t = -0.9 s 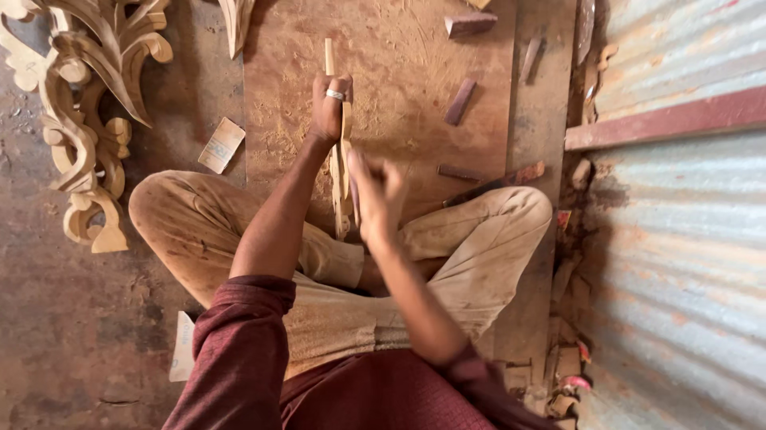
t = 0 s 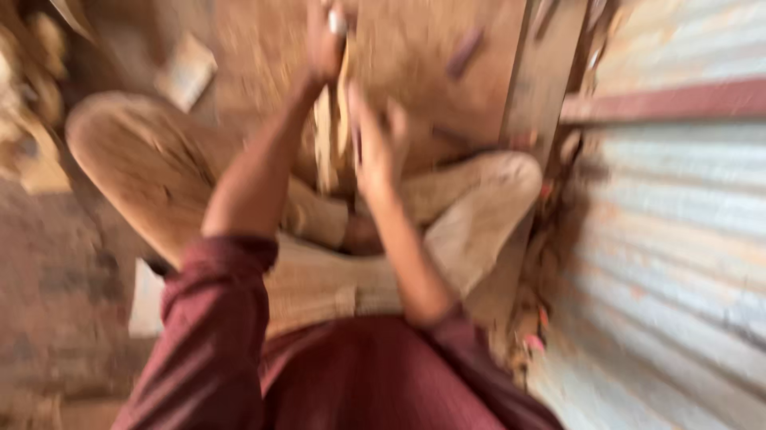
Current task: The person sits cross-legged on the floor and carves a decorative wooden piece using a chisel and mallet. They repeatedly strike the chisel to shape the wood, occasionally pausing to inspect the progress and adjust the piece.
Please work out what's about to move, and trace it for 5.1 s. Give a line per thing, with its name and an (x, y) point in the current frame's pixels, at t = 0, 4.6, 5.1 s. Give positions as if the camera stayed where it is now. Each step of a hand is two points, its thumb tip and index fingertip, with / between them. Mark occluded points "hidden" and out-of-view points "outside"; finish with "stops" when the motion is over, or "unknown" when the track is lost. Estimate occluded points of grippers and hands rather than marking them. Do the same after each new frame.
maroon sandpaper block: (357, 137) (364, 161) (366, 152)
right hand: (354, 101)/(359, 121) (363, 93)/(375, 122) (374, 112)/(378, 129)

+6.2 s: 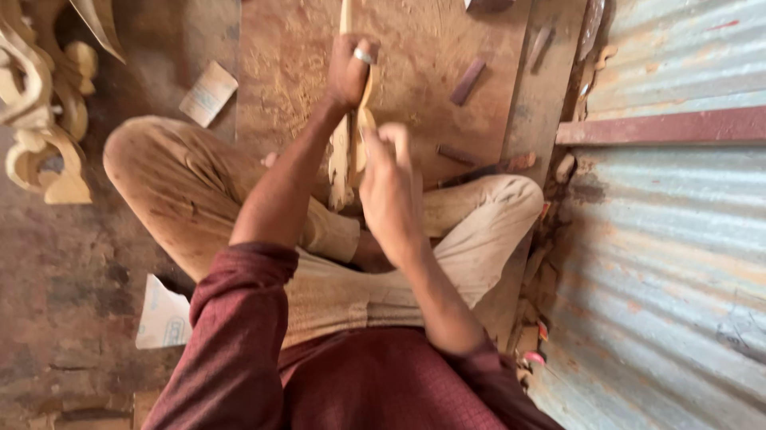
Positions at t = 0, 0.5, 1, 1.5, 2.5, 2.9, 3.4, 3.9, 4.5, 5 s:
right hand: (371, 144)/(365, 121) (369, 151)/(358, 113) (372, 148)/(363, 119) (372, 147)/(366, 121) (370, 153)/(364, 116) (376, 158)/(370, 120) (375, 156)/(370, 112) (369, 151)/(366, 113) (372, 152)/(367, 109) (375, 159)/(370, 114)

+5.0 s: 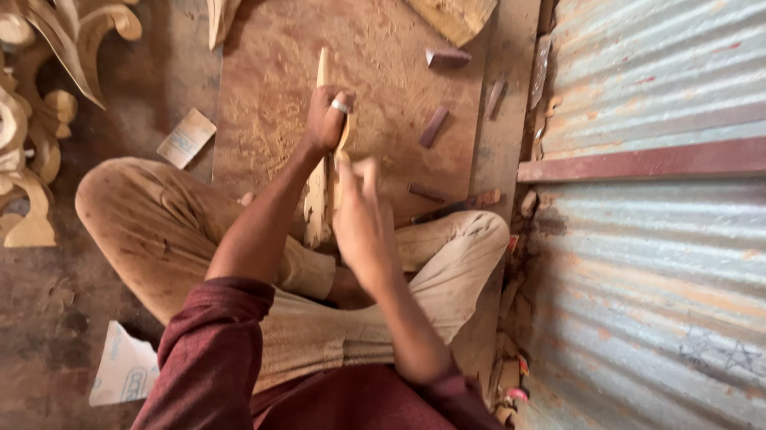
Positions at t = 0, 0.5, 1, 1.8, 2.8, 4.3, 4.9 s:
pale carved wooden piece: (339, 149) (337, 152) (334, 146) (338, 145) (328, 150) (325, 154) (328, 160)
maroon sandpaper block: (358, 182) (356, 187) hidden hidden (351, 163) (352, 177) (357, 185)
left hand: (350, 90)/(344, 110) (348, 89)/(347, 107) (349, 87)/(346, 108) (348, 89)/(347, 105) (342, 80)/(345, 92) (337, 88)/(337, 106) (342, 83)/(344, 98)
right hand: (351, 197)/(345, 155) (349, 189)/(344, 157) (348, 181)/(339, 159) (351, 175)/(341, 156) (346, 174)/(338, 152) (344, 187)/(338, 159) (350, 187)/(340, 161)

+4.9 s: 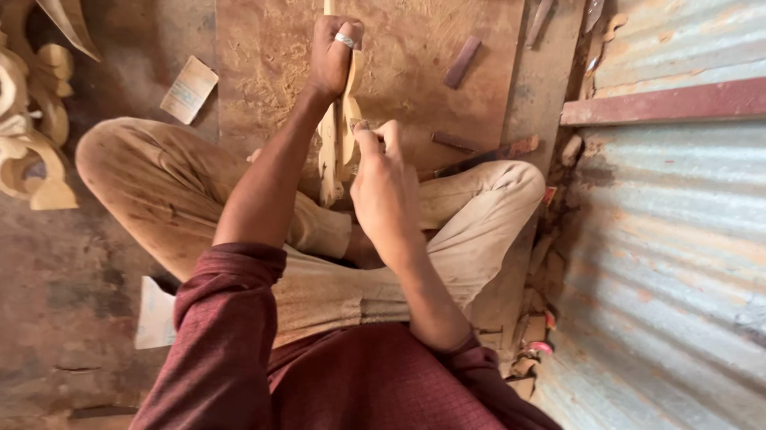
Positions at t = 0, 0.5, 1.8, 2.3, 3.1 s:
pale carved wooden piece: (345, 107) hidden (344, 100) (320, 109) (287, 134)
maroon sandpaper block: (373, 136) (377, 135) hidden (377, 196) hidden
right hand: (366, 139)/(354, 110) (367, 141)/(359, 102) (361, 104)/(350, 94) (370, 192)/(377, 171) (369, 186)/(377, 164)

